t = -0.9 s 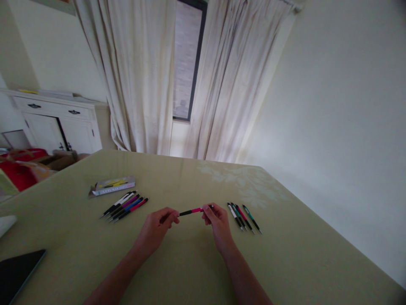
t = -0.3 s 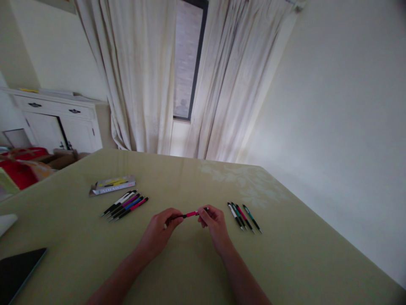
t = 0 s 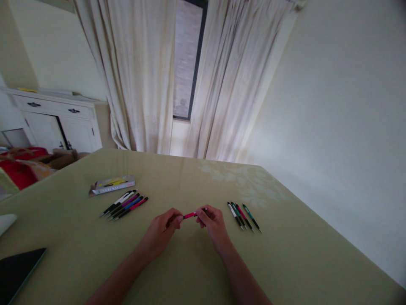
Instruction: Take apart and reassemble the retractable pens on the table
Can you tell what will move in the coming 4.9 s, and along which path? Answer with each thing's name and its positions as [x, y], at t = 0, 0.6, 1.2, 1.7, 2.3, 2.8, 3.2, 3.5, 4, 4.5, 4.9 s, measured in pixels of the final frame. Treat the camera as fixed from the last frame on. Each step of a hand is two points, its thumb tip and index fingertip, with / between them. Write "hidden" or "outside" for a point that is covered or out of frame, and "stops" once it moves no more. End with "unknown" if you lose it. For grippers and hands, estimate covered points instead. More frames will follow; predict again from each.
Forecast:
pink pen barrel with clip: [195, 214] [194, 215] [192, 215] [193, 213] [200, 208] [208, 213] stops
black pen grip section: [181, 218] [177, 220] [178, 220] [178, 218] [165, 214] [170, 219] [173, 223] [169, 219] [164, 218] [174, 225] [175, 227]
thin ink refill: hidden hidden hidden hidden [175, 209] [180, 214] [186, 218] [188, 215] [198, 208] [189, 225] [187, 227]
left hand: [183, 217]/[182, 223] [185, 219]/[182, 225] [181, 214]/[180, 227] [180, 212]/[179, 226] [175, 211]/[176, 210] [179, 216]/[183, 215] [180, 219]/[185, 218] [180, 215]/[178, 220] [177, 212]/[176, 218] [184, 223]/[182, 228] [185, 224]/[183, 228]
right hand: [197, 209]/[195, 215] [195, 211]/[192, 216] [195, 212]/[191, 214] [196, 210]/[193, 212] [201, 209]/[204, 212] [206, 212]/[207, 215] [190, 216]/[191, 221] [196, 212]/[197, 217] [204, 205]/[206, 210] [189, 215]/[192, 215] [182, 220]/[185, 228]

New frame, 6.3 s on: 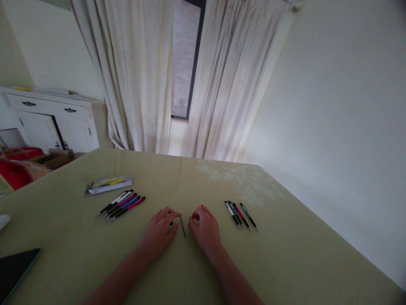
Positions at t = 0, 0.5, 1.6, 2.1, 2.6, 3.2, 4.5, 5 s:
black pen grip section: [171, 224] [178, 222] [196, 218] [196, 220] [196, 220] hidden hidden hidden
thin ink refill: [183, 225] [183, 225] [183, 225] [183, 225] [183, 225] [179, 226] [178, 215] [181, 218]
left hand: [176, 223]/[182, 215] [175, 224]/[185, 212] [181, 232]/[184, 230] [179, 225]/[170, 239] [179, 221]/[176, 231] [175, 223]/[177, 226] [173, 217]/[185, 215] [174, 219]/[188, 215]
right hand: [192, 219]/[192, 220] [189, 212]/[191, 218] [198, 212]/[198, 213] [209, 199]/[205, 209] [197, 208]/[197, 212] [192, 218]/[191, 218] [190, 220]/[191, 214] [189, 219]/[190, 213]

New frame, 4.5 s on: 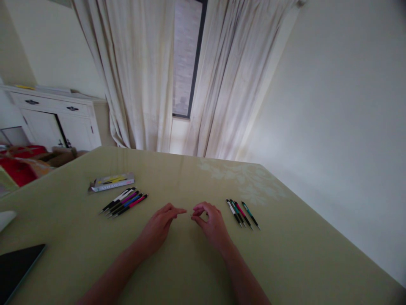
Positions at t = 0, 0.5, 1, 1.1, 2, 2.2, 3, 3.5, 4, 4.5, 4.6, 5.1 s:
pink pen barrel with clip: hidden hidden hidden hidden hidden hidden hidden [205, 208] [201, 206] [199, 209] [198, 209] [193, 216]
black pen grip section: hidden hidden hidden hidden [184, 221] [184, 221] [181, 222] [179, 219] [171, 215] [171, 214] [171, 214] [176, 217]
thin ink refill: [181, 213] [184, 216] [184, 217] [185, 220] [192, 201] [194, 201] [195, 206] [187, 211] [181, 209] [181, 210] [180, 210] hidden
left hand: [175, 215]/[187, 213] [176, 217]/[190, 213] [177, 218]/[190, 215] [180, 220]/[189, 219] [183, 225]/[189, 216] [182, 226]/[188, 225] [186, 221]/[190, 218] [185, 218]/[187, 214] [179, 213]/[184, 210] [177, 213]/[183, 210] [177, 213]/[183, 211] [181, 217]/[184, 215]
right hand: [192, 217]/[193, 212] [190, 217]/[192, 211] [189, 218]/[191, 213] [188, 219]/[190, 215] [197, 208]/[194, 208] [197, 207]/[195, 207] [189, 213]/[191, 215] [206, 206]/[208, 203] [200, 206]/[198, 206] [197, 207]/[195, 208] [196, 208]/[195, 209] [191, 216]/[190, 217]

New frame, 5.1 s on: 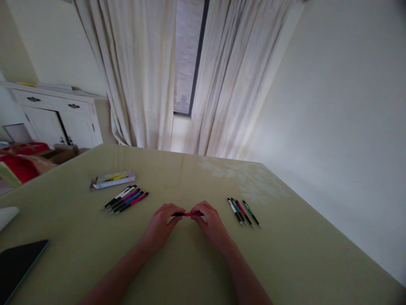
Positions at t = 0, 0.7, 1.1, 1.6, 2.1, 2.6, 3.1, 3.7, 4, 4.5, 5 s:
pink pen barrel with clip: [194, 214] [194, 221] [197, 217] [198, 215] [197, 216] [197, 216] [197, 215] [199, 214] [199, 214] [201, 208] [202, 207]
black pen grip section: [178, 214] [180, 218] [183, 217] [183, 212] [182, 213] [182, 212] [183, 212] [184, 211] [184, 210] [185, 208] [186, 208]
left hand: [182, 214]/[185, 213] [186, 219]/[187, 218] [183, 211]/[183, 215] [180, 209]/[180, 212] [181, 212]/[179, 210] [179, 207]/[177, 210] [180, 209]/[178, 210] [180, 209]/[180, 210] [180, 207]/[179, 212] [181, 208]/[180, 209] [180, 209]/[181, 208]
right hand: [193, 214]/[191, 215] [189, 214]/[188, 217] [186, 218]/[189, 212] [188, 215]/[189, 217] [187, 215]/[188, 219] [188, 215]/[188, 218] [188, 213]/[189, 218] [190, 213]/[189, 218] [190, 213]/[189, 217] [194, 208]/[195, 208] [194, 208]/[196, 207]

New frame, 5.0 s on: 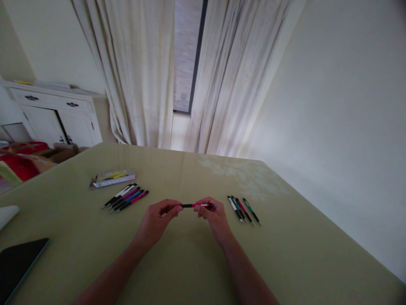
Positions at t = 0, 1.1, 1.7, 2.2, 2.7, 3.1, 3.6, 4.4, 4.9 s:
pink pen barrel with clip: [202, 205] [203, 203] [203, 200] [227, 201] [228, 202] stops
black pen grip section: [187, 206] [187, 207] [191, 209] [212, 212] [235, 216] stops
red pen barrel with clip: [139, 197] [139, 197] [139, 197] [142, 196] [169, 202] [193, 212] stops
black pen grip section: [124, 207] [124, 207] [124, 207] [141, 206] [156, 206] [178, 211] [179, 213] [178, 213] [176, 214]
left hand: [181, 207]/[181, 206] [184, 210]/[183, 209] [187, 213]/[186, 214] [133, 200]/[133, 198] [160, 203]/[163, 205] [179, 212]/[181, 211] [179, 210]/[178, 216] [181, 213]/[179, 216] [180, 213]/[181, 217]
right hand: [195, 206]/[196, 205] [195, 205]/[199, 193] [201, 199]/[199, 201] [227, 204]/[228, 205] [205, 202]/[207, 195] [193, 209]/[191, 216] [190, 211]/[190, 213] stops

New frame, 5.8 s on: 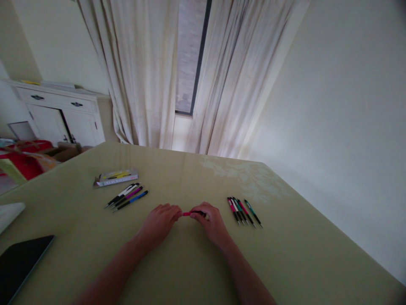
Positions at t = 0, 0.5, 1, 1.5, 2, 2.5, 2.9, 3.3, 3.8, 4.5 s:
red pen barrel with clip: [193, 213] [194, 212] [198, 208] [194, 213] [206, 207] [211, 207] [211, 207] [211, 207] [211, 207] hidden
black pen grip section: [179, 214] [178, 212] [169, 209] [171, 215] [172, 212] [175, 219] [175, 216] hidden hidden hidden
thin ink refill: hidden hidden [174, 207] [179, 211] [180, 204] [188, 214] [189, 211] [195, 206] [206, 195] [204, 213]
left hand: [180, 214]/[180, 218] [179, 213]/[182, 214] [178, 207]/[171, 213] [185, 215]/[184, 218] [180, 207]/[184, 205] [186, 214]/[184, 220] [184, 213]/[182, 218] [184, 211]/[183, 217] [178, 219]/[177, 223] [180, 218]/[179, 223]
right hand: [190, 213]/[188, 214] [192, 211]/[190, 211] [195, 208]/[193, 208] [190, 215]/[189, 213] [202, 210]/[201, 207] [195, 207]/[190, 211] [194, 209]/[193, 212] [206, 202]/[206, 204] [216, 195]/[216, 198] [206, 197]/[209, 202]

